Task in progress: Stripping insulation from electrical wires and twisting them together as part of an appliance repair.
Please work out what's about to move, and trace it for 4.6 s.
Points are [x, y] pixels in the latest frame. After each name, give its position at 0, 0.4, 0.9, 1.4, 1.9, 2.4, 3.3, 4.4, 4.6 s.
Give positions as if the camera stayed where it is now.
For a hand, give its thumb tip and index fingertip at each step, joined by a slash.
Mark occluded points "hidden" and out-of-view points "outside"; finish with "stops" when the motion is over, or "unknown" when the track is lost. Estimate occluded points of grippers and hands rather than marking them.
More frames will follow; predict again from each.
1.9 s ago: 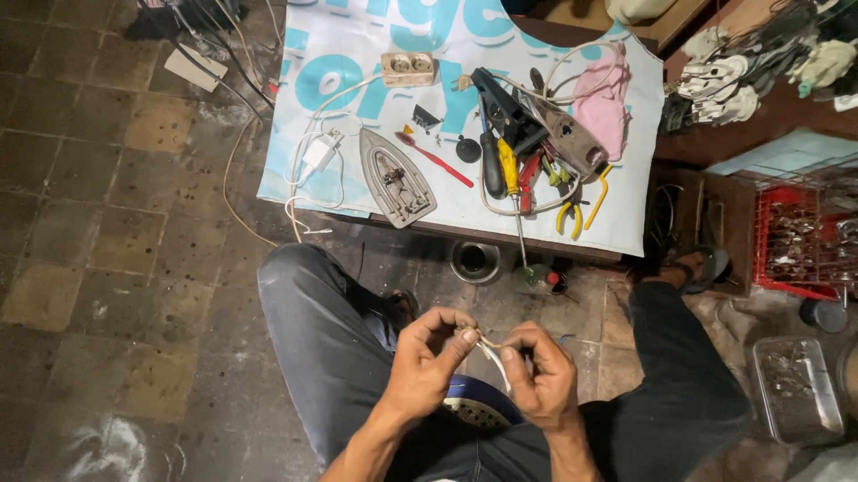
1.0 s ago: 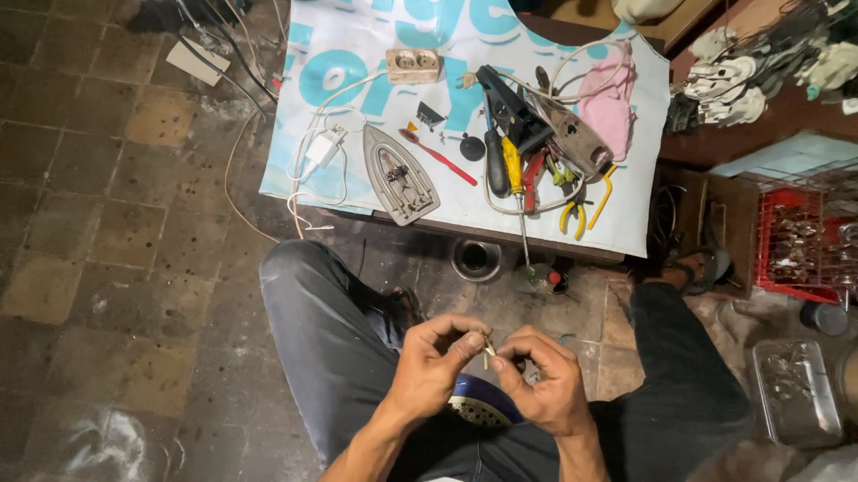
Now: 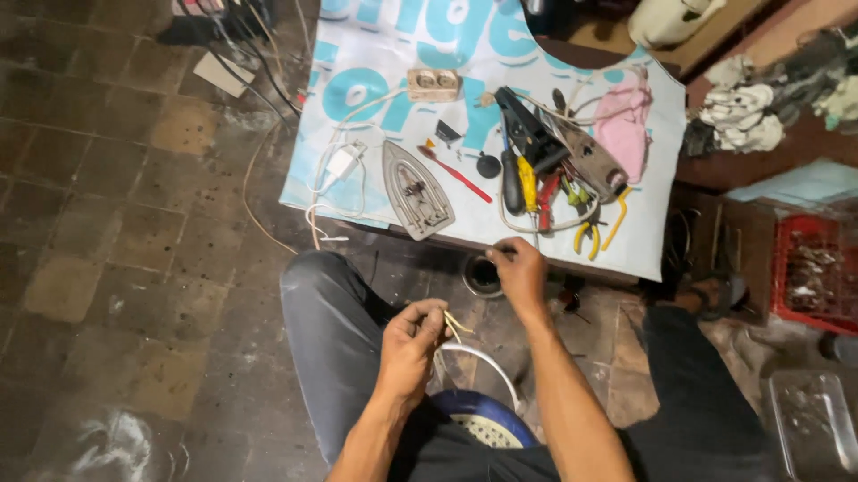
short yellow-sleeved wires: [452, 324] [427, 303] [454, 302] [477, 336] [495, 363] [501, 363] [498, 366] [484, 356] [484, 358]
left hand: [438, 317]/[446, 309] [413, 298]/[422, 292] [444, 299]/[450, 292] [467, 330]/[474, 325] [484, 351]/[492, 347] [495, 359]/[500, 353] [489, 361]/[462, 349] [473, 347]/[450, 345] [473, 344]/[446, 340]
right hand: [491, 257]/[495, 252] [484, 225]/[484, 217] [470, 317]/[461, 296] [483, 351]/[481, 344] [503, 384]/[504, 374] [510, 380]/[508, 365] [503, 380]/[504, 379] [491, 373]/[493, 365] [492, 378]/[497, 367]

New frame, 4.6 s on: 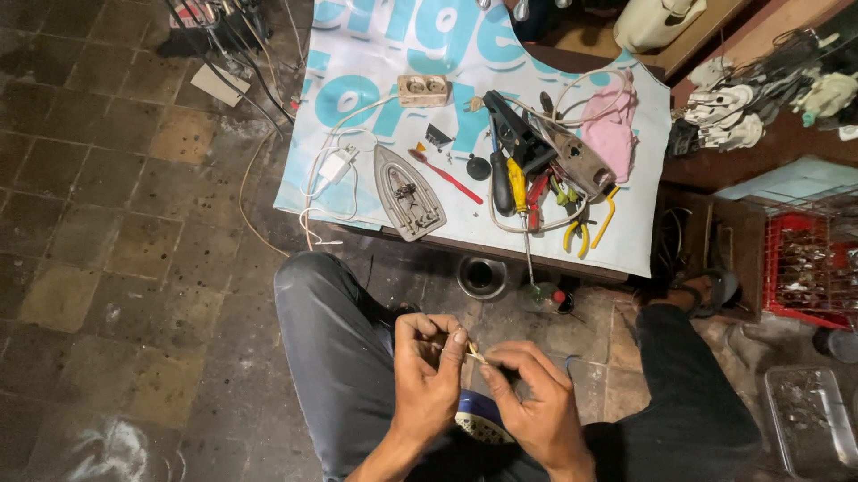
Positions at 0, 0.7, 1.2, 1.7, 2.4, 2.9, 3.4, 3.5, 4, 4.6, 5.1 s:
short yellow-sleeved wires: [475, 353] [475, 350] [479, 356] [480, 358] [483, 357] [480, 350] [477, 348] [468, 343] [485, 355] [488, 359] [493, 366]
left hand: [463, 340]/[436, 336] [480, 358]/[453, 327] [482, 366]/[457, 321] [478, 367]/[461, 320] [486, 365]/[461, 326] [483, 357]/[456, 326] [470, 348]/[454, 332] [470, 347]/[458, 331] [467, 340]/[472, 338] [471, 345]/[472, 337] [484, 358]/[478, 344]
right hand: [482, 373]/[487, 362] [494, 370]/[499, 373] [494, 381]/[514, 374] [492, 390]/[514, 378] [500, 377]/[523, 370] [511, 367]/[533, 364] [504, 361]/[520, 354] [503, 365]/[507, 335] [496, 366]/[496, 357] [503, 373]/[506, 364] [507, 382]/[505, 369]

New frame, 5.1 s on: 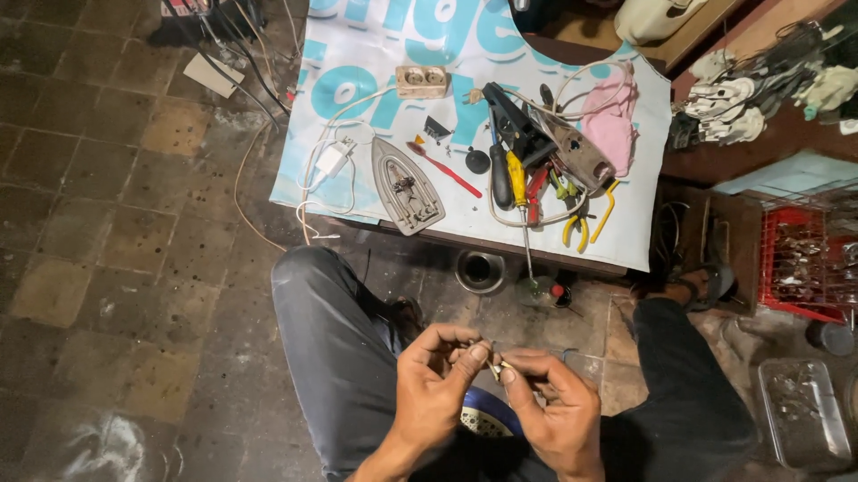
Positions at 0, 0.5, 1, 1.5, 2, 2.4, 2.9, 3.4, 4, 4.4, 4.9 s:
left hand: [484, 355]/[479, 341] [485, 355]/[480, 339] [487, 362]/[462, 336] [487, 366]/[449, 348] [493, 374]/[459, 347] [495, 376]/[460, 355] [495, 380]/[456, 365] [486, 371]/[448, 356] [492, 369]/[459, 362] [482, 368]/[454, 338] [482, 363]/[446, 343]
right hand: [508, 379]/[506, 366] [507, 380]/[508, 362] [507, 375]/[510, 365] [509, 381]/[512, 369] [512, 374]/[516, 367] [510, 370]/[518, 368] [508, 376]/[517, 372] [511, 380]/[513, 362] [527, 389]/[507, 360] [503, 377]/[506, 361] [503, 379]/[509, 368]

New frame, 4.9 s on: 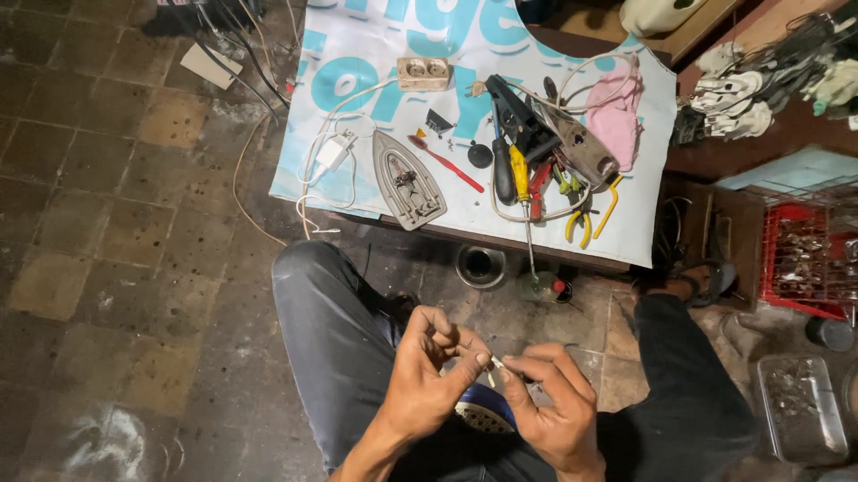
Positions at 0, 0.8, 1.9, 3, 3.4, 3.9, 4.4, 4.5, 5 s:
short yellow-sleeved wires: [491, 360] [493, 363] [495, 377] [502, 375] [498, 372] [500, 372] [503, 370] stops
left hand: [482, 359]/[446, 340] [484, 361]/[445, 347] [495, 380]/[464, 356] [490, 379]/[463, 388] [490, 380]/[464, 388] [485, 376]/[439, 369] [486, 375]/[442, 364] stops
right hand: [503, 376]/[509, 364] [516, 375]/[519, 363] [525, 387]/[524, 387] [533, 378]/[534, 375] [530, 386]/[528, 382] [545, 378]/[536, 360] [531, 377]/[533, 369] stops

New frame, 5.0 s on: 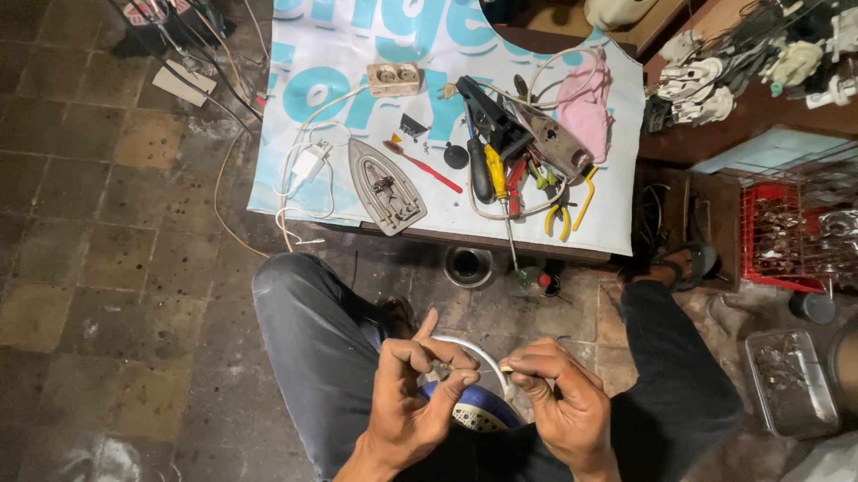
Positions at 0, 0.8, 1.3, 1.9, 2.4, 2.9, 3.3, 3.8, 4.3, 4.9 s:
left hand: [468, 377]/[423, 372] [468, 371]/[445, 335] [474, 376]/[467, 355] [473, 378]/[465, 355] [468, 376]/[460, 354] [472, 378]/[469, 361] [471, 373]/[462, 353] [474, 372]/[434, 364] [469, 369]/[462, 356] [470, 375]/[432, 362]
right hand: [507, 375]/[510, 369] [499, 376]/[501, 370] [497, 383]/[503, 376] [493, 385]/[504, 378] [484, 379]/[492, 368] [485, 375]/[493, 371] [489, 378]/[492, 366] [483, 378]/[489, 368] [490, 374]/[494, 360] [485, 382]/[490, 371]

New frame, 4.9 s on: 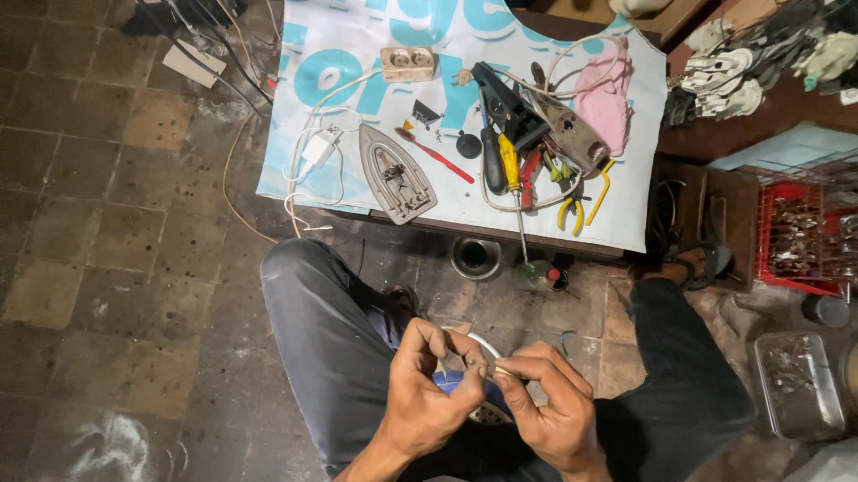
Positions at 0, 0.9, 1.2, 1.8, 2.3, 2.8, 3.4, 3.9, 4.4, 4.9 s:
left hand: [480, 372]/[442, 359] [483, 379]/[444, 359] [488, 378]/[445, 365] [489, 378]/[449, 361] [486, 375]/[481, 351] [497, 380]/[498, 379] [483, 362]/[488, 358] [478, 353]/[487, 342] [485, 374]/[485, 368] [481, 375]/[484, 371]
right hand: [496, 379]/[500, 369] [498, 389]/[500, 377] [496, 388]/[500, 375] [500, 387]/[503, 378] [519, 385]/[512, 376] [515, 379]/[515, 363] [524, 370]/[508, 334] [493, 378]/[517, 332] [507, 387]/[531, 352] [508, 389]/[537, 362]

